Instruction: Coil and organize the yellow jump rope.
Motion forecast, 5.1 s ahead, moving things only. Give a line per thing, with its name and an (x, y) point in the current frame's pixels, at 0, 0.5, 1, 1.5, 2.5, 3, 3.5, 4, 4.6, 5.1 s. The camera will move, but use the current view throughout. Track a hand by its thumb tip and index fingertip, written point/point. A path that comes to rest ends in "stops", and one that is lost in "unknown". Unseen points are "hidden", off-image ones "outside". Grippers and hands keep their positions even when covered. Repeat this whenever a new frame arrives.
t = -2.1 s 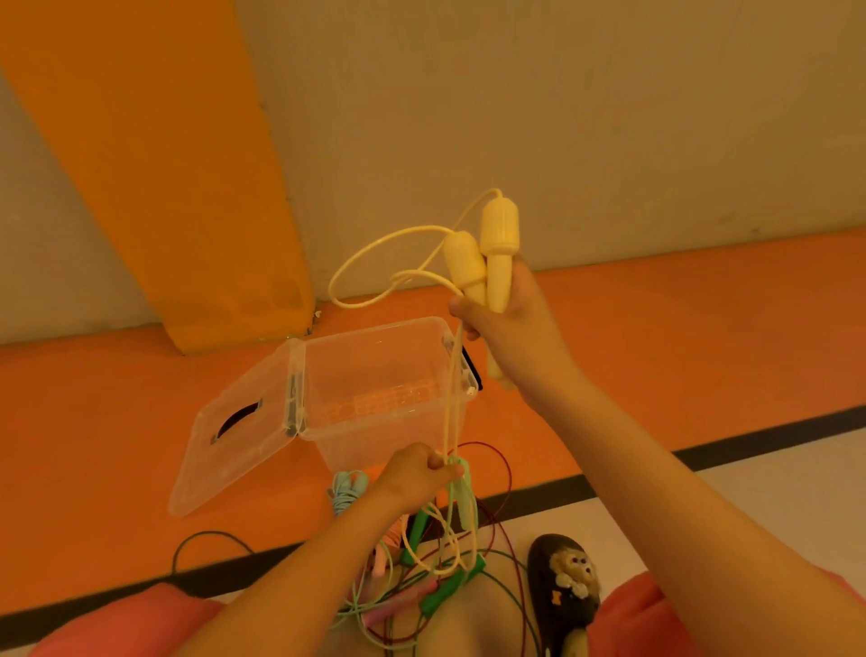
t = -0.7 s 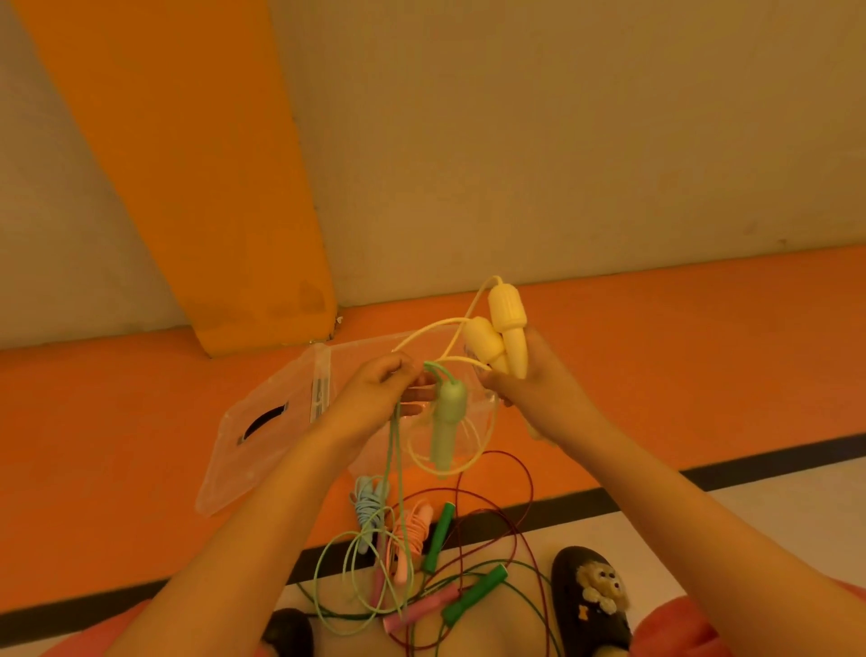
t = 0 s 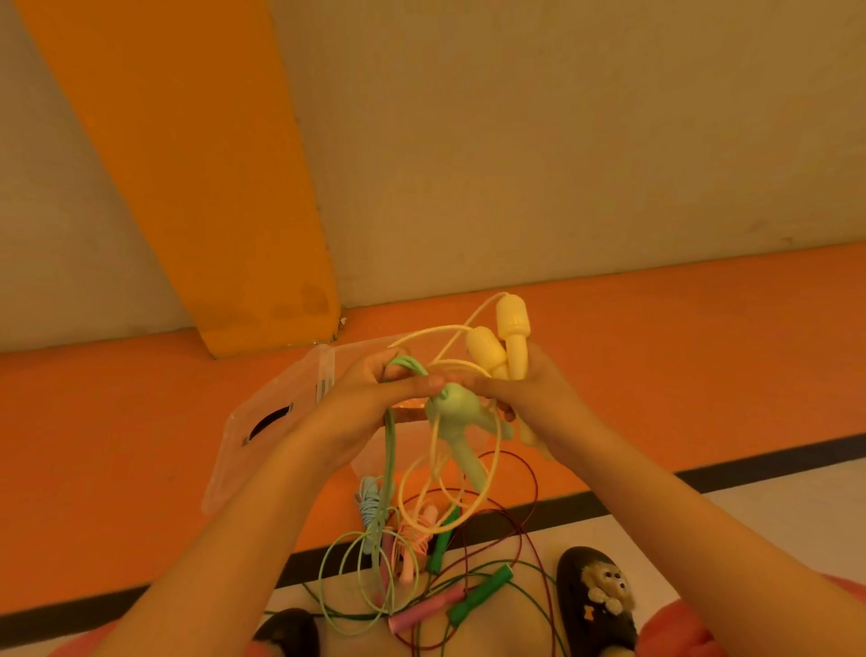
yellow jump rope: (484, 368) (477, 381) (483, 377) (470, 384) (491, 361) (489, 322) (498, 365) (448, 379) (515, 327) (491, 308)
light green jump rope: (419, 447) (417, 445) (426, 452) (409, 440) (374, 487) (386, 571) stops
left hand: (440, 384)/(420, 381) (406, 379)/(422, 366) (424, 391)/(455, 374) (400, 359)/(419, 354) (399, 418)/(381, 409) (460, 447)/(458, 389) (396, 378)/(415, 392) (258, 342)/(278, 344) (374, 448)/(371, 436) (478, 424)/(449, 413)
right hand: (462, 379)/(477, 352) (462, 400)/(472, 378) (452, 394)/(462, 382) (428, 414)/(453, 350) (479, 371)/(491, 339) (473, 326)/(491, 290) (506, 358)/(525, 318) (535, 377)/(551, 343) (517, 297)/(522, 288) (473, 281)/(481, 271)

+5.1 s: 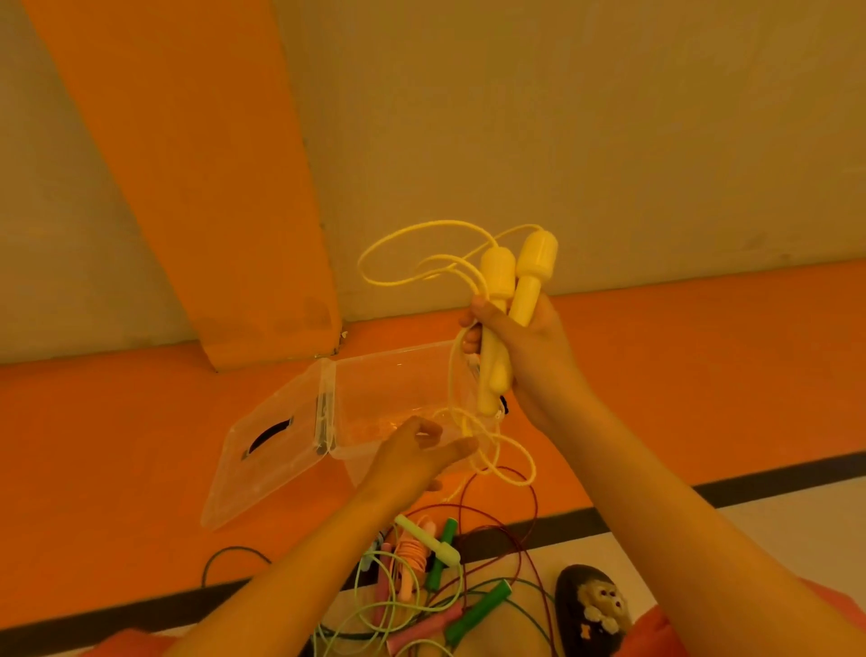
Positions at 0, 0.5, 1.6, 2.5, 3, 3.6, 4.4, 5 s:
yellow jump rope: (490, 325) (530, 349) (547, 388) (516, 380) (452, 401) (457, 370) (470, 387) (472, 391)
left hand: (477, 439)/(448, 428) (406, 419)/(421, 429) (343, 419)/(355, 439) (318, 386)/(337, 399) (388, 423)/(380, 409) (390, 394)/(398, 411) (329, 412)/(345, 414) (338, 375)/(360, 389)
right hand: (472, 299)/(479, 291) (540, 320)/(544, 318) (604, 351)/(623, 331) (571, 356)/(594, 326) (459, 405)/(466, 378) (469, 387)/(485, 349) (530, 374)/(543, 352) (499, 382)/(515, 349)

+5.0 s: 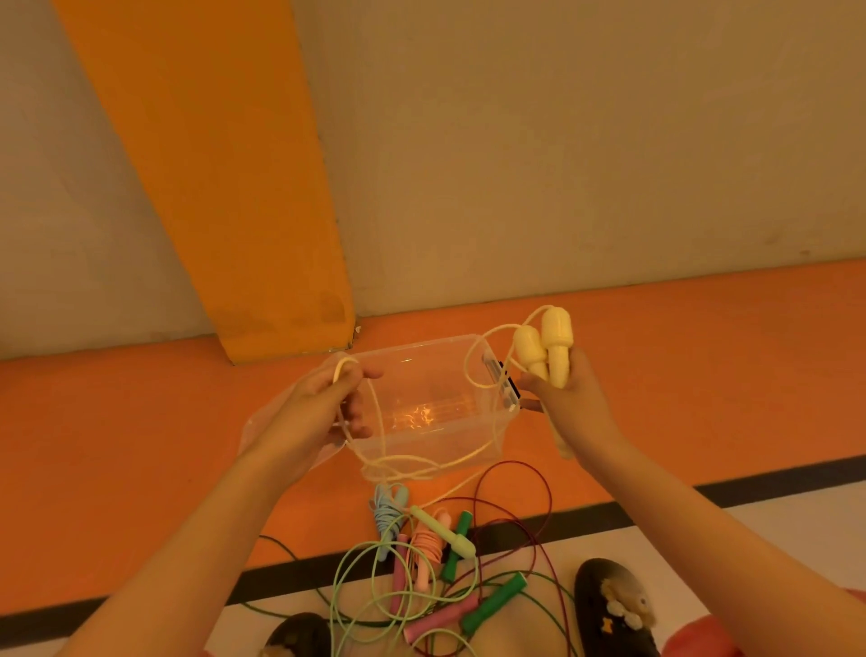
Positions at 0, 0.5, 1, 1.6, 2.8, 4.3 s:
yellow jump rope: (494, 383) (489, 377) (473, 389) (426, 386) (435, 438) (471, 412)
left hand: (362, 366)/(384, 380) (384, 348)/(404, 350) (382, 368)/(404, 379) (353, 329)/(346, 348) (423, 377)/(444, 377) (466, 382)/(439, 339)
right hand: (521, 375)/(536, 342) (514, 377)/(530, 347) (475, 408)/(495, 365) (407, 440)/(432, 392) (459, 361)/(443, 393) (498, 274)/(482, 302)

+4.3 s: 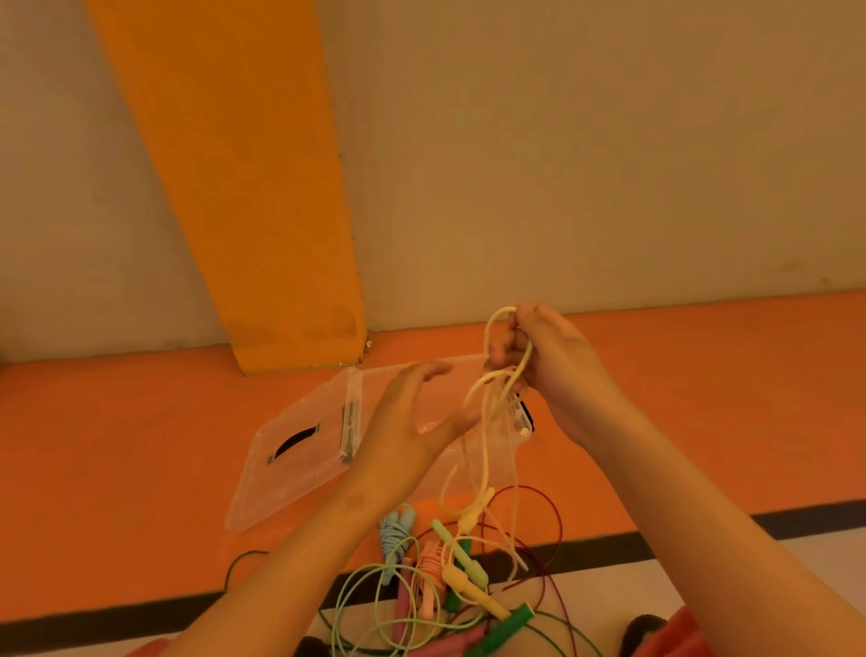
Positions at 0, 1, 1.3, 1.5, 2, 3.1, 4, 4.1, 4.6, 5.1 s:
yellow jump rope: (487, 440) (505, 481) (469, 472) (471, 444) (495, 441) (479, 473) (475, 467) (472, 466) (453, 475) (473, 449)
left hand: (483, 409)/(456, 363) (513, 434)/(512, 440) (407, 350)/(433, 388) (376, 346)/(409, 371) (407, 397)/(408, 404) (446, 374)/(450, 422) (427, 395)/(443, 417) (436, 397)/(445, 408) (444, 388)/(445, 388) (421, 417)/(407, 426)
right hand: (518, 301)/(501, 328) (493, 364)/(492, 386) (487, 391)/(479, 415) (508, 378)/(489, 411) (557, 344)/(560, 367) (516, 379)/(512, 373) (496, 401)/(496, 395) (498, 400)/(498, 388) (480, 425)/(492, 430) (548, 348)/(544, 374)

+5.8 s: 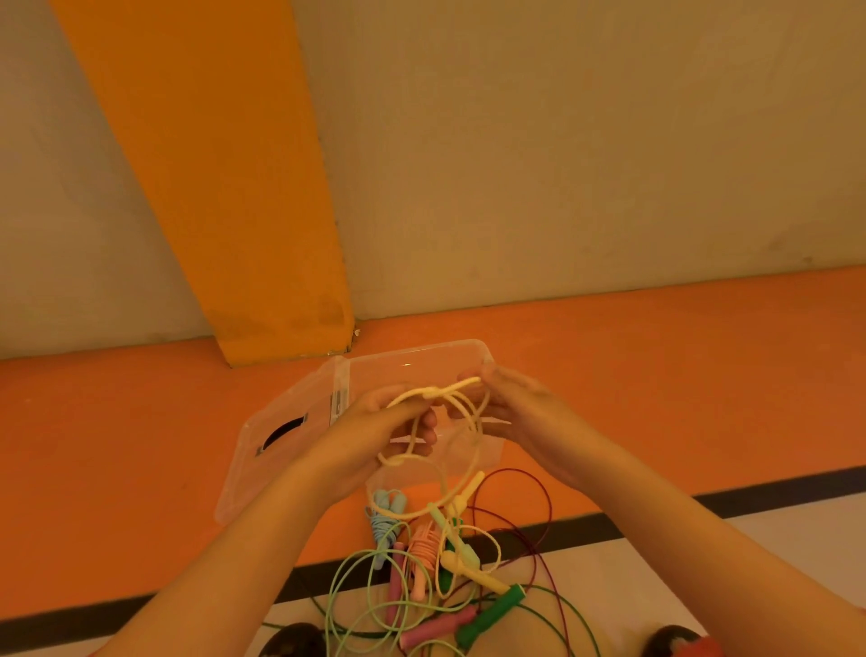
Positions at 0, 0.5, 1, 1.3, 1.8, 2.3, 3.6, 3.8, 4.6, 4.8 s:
yellow jump rope: (444, 458) (439, 461) (428, 442) (442, 446) (450, 466) (440, 464) (438, 453) (447, 454) (456, 461) (468, 446)
left hand: (431, 402)/(446, 404) (433, 404)/(454, 383) (407, 365)/(420, 340) (421, 404)/(417, 398) (460, 443)/(467, 432) (420, 381)/(440, 391) (416, 383)/(438, 378) (451, 426)/(472, 430) (435, 402)/(457, 404) (420, 396)/(446, 404)
right hand: (474, 367)/(454, 383) (443, 404)/(443, 386) (414, 486)/(411, 492) (451, 398)/(433, 425) (466, 358)/(451, 369) (421, 444)/(415, 460) (443, 386)/(429, 421) (491, 324)/(470, 345) (484, 346)/(468, 362) (524, 328)/(508, 354)

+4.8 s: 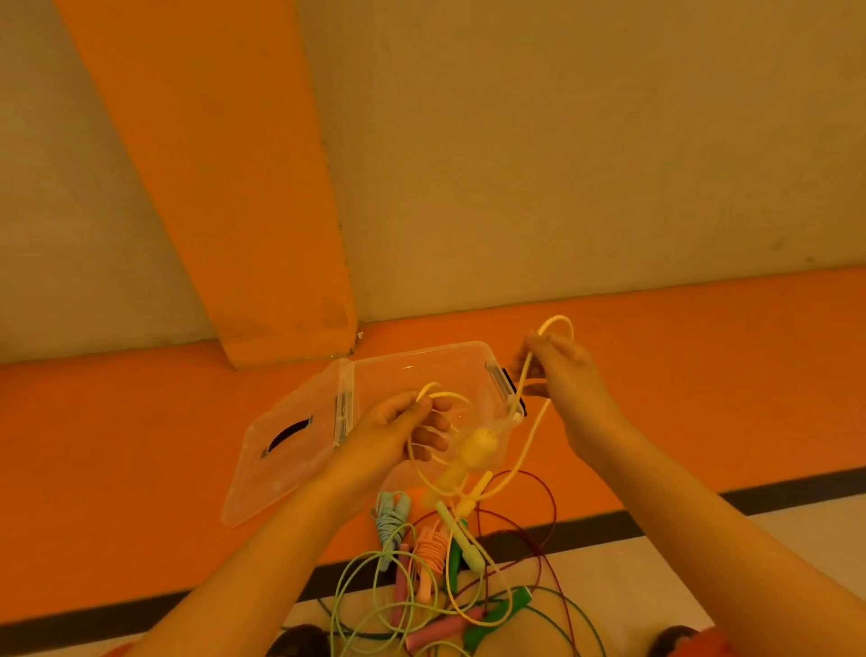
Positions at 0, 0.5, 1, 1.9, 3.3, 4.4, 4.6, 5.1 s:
yellow jump rope: (476, 447) (473, 461) (466, 481) (453, 491) (456, 476) (491, 500) (481, 479) (473, 483)
left hand: (428, 397)/(453, 405) (430, 394)/(456, 407) (421, 395)/(452, 410) (449, 435)/(452, 412) (308, 361)/(285, 351) (468, 439)/(468, 445) (411, 373)/(417, 383) (465, 429)/(458, 447)
right hand: (530, 330)/(515, 356) (498, 377)/(498, 401) (464, 396)/(481, 406) (461, 429)/(465, 423) (491, 424)/(495, 422) (466, 431)/(471, 425) (487, 428)/(495, 423) (469, 428)/(477, 420)

